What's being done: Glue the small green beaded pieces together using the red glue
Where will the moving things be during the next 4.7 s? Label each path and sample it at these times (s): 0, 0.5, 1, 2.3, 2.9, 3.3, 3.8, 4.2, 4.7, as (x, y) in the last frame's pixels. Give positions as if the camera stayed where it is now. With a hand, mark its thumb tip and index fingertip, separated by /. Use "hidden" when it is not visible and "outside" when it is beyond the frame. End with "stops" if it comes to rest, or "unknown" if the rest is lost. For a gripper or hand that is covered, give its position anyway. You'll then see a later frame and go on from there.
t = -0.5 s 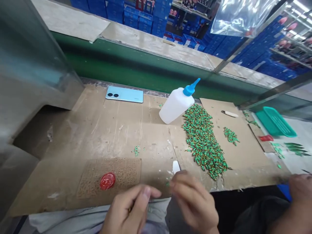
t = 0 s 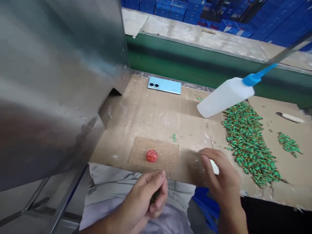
white squeeze bottle with blue nozzle: (229, 95) (229, 95) (229, 95) (229, 95) (229, 95) (229, 95) (223, 99) (200, 154) (197, 173)
handful of green and gold beaded pieces: (155, 197) (115, 202) (118, 197) hidden hidden (127, 188) (122, 164) (118, 149) (118, 149)
tiny green beaded pin: hidden hidden hidden (154, 183) (157, 158) hidden hidden hidden hidden
left hand: (169, 172)/(165, 192) (129, 175)/(135, 171) (131, 170)/(136, 180) (149, 187)/(156, 195) (140, 176)/(136, 184) (147, 178)/(151, 188) unknown
right hand: (207, 157)/(202, 155) (180, 140)/(179, 141) (184, 144)/(184, 144) (159, 185)/(153, 187) (160, 161)/(158, 163) (150, 182)/(146, 185) (211, 99)/(239, 86) (199, 166)/(193, 138) (203, 181)/(188, 160)

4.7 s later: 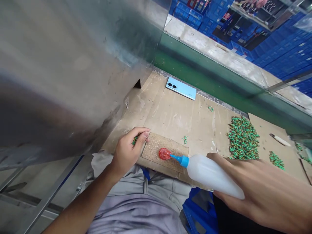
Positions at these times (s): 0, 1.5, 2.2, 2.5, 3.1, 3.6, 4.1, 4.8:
white squeeze bottle with blue nozzle: (211, 174) (220, 170) (242, 116) (234, 112) (237, 112) stops
handful of green and gold beaded pieces: (135, 140) (132, 139) (131, 140) (129, 140) (147, 164) (153, 179) (145, 184) (150, 183)
left hand: (146, 133)/(150, 133) (143, 131)/(147, 131) (143, 131)/(145, 132) (141, 132)/(142, 131) (151, 153)/(155, 160) (158, 170)/(159, 179) (171, 182)/(167, 196) (169, 180)/(171, 188)
right hand: (217, 183)/(207, 161) (219, 184)/(211, 157) (225, 120)/(230, 112) (231, 114)/(240, 107) (189, 136)/(185, 136) (191, 140)/(190, 141) (168, 188)/(164, 190) (173, 181)/(171, 184)

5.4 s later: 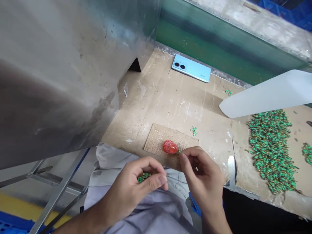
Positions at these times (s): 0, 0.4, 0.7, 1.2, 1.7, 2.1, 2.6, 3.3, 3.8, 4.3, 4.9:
handful of green and gold beaded pieces: (143, 177) (140, 174) (140, 172) (139, 171) (139, 171) (140, 171) (140, 171) hidden hidden hidden (165, 175)
small green beaded piece: (179, 151) (178, 149) (177, 149) (177, 149) (176, 150) (177, 150) (177, 150) (206, 158) (203, 160) (206, 158) (200, 183)
left hand: (168, 174)/(165, 180) (164, 167)/(163, 172) (164, 165)/(168, 171) (159, 164)/(167, 167) (159, 165)/(166, 167) (159, 165)/(166, 167) (160, 165)/(166, 165) (156, 163)/(165, 161) (160, 155)/(161, 151) (158, 157)/(161, 152) (173, 174)/(168, 175)
right hand: (182, 157)/(181, 160) (180, 153)/(178, 157) (180, 153)/(178, 157) (179, 153)/(178, 159) (179, 153)/(178, 158) (180, 153)/(178, 158) (181, 152)/(177, 156) (208, 161)/(206, 165) (204, 163)/(203, 168) (206, 163)/(204, 168) (203, 180)/(203, 186)

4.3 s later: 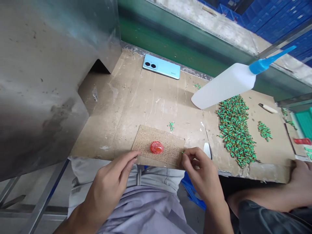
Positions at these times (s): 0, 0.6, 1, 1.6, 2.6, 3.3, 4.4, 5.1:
handful of green and gold beaded pieces: hidden (138, 178) (120, 185) (117, 186) (116, 192) (114, 198) (111, 198) (112, 200)
small green beaded piece: (184, 151) (173, 176) (155, 172) (147, 180) (145, 189) (146, 199) (144, 192) (142, 192)
left hand: (134, 160)/(139, 154) (144, 174)/(143, 176) (142, 177)/(143, 171) (143, 181)/(143, 177) (145, 190)/(146, 188) (147, 198)/(147, 199) (148, 196)/(148, 189) (138, 192)/(142, 194)
right hand: (184, 155)/(183, 160) (176, 173)/(175, 179) (157, 173)/(155, 179) (148, 179)/(149, 185) (147, 187)/(148, 196) (148, 195)/(148, 208) (148, 197)/(142, 196) (146, 195)/(140, 196)

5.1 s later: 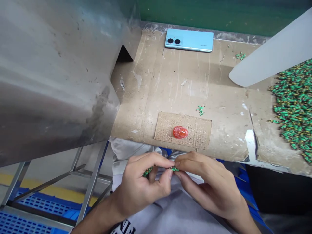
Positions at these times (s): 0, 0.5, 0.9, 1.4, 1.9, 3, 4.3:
small green beaded piece: (174, 169) (171, 169) (173, 168) (174, 169) (170, 166) (214, 144) hidden
left hand: (170, 169)/(174, 171) (165, 170)/(168, 176) (169, 171)/(173, 169) (171, 171)/(173, 170) (169, 159)/(174, 168) (171, 148)/(175, 168) (162, 146)/(170, 153)
right hand: (177, 173)/(172, 171) (173, 172)/(171, 175) (175, 172)/(174, 172) (176, 172)/(175, 174) (176, 172)/(171, 173) (223, 146)/(221, 147) (206, 117)/(203, 122)

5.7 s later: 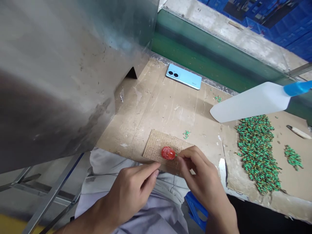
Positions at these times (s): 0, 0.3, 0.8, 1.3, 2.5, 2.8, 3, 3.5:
handful of green and gold beaded pieces: hidden hidden hidden hidden (157, 178) (142, 188) (140, 188) (139, 183)
tiny green beaded pin: (176, 155) (198, 157) (191, 158) (192, 157) (193, 183) (191, 189) (170, 186) (167, 186)
left hand: (155, 172)/(163, 166) (168, 179)/(174, 170) (175, 178)/(179, 167) (171, 178)/(179, 167) (162, 184)/(163, 175) (165, 187)/(164, 181) (167, 194)/(163, 192) (164, 191)/(163, 188)
right hand: (181, 158)/(179, 162) (201, 160)/(198, 164) (194, 160)/(193, 165) (194, 158)/(193, 163) (192, 183)/(191, 187) (188, 188)/(188, 192) (171, 188)/(172, 194) (167, 187)/(168, 193)

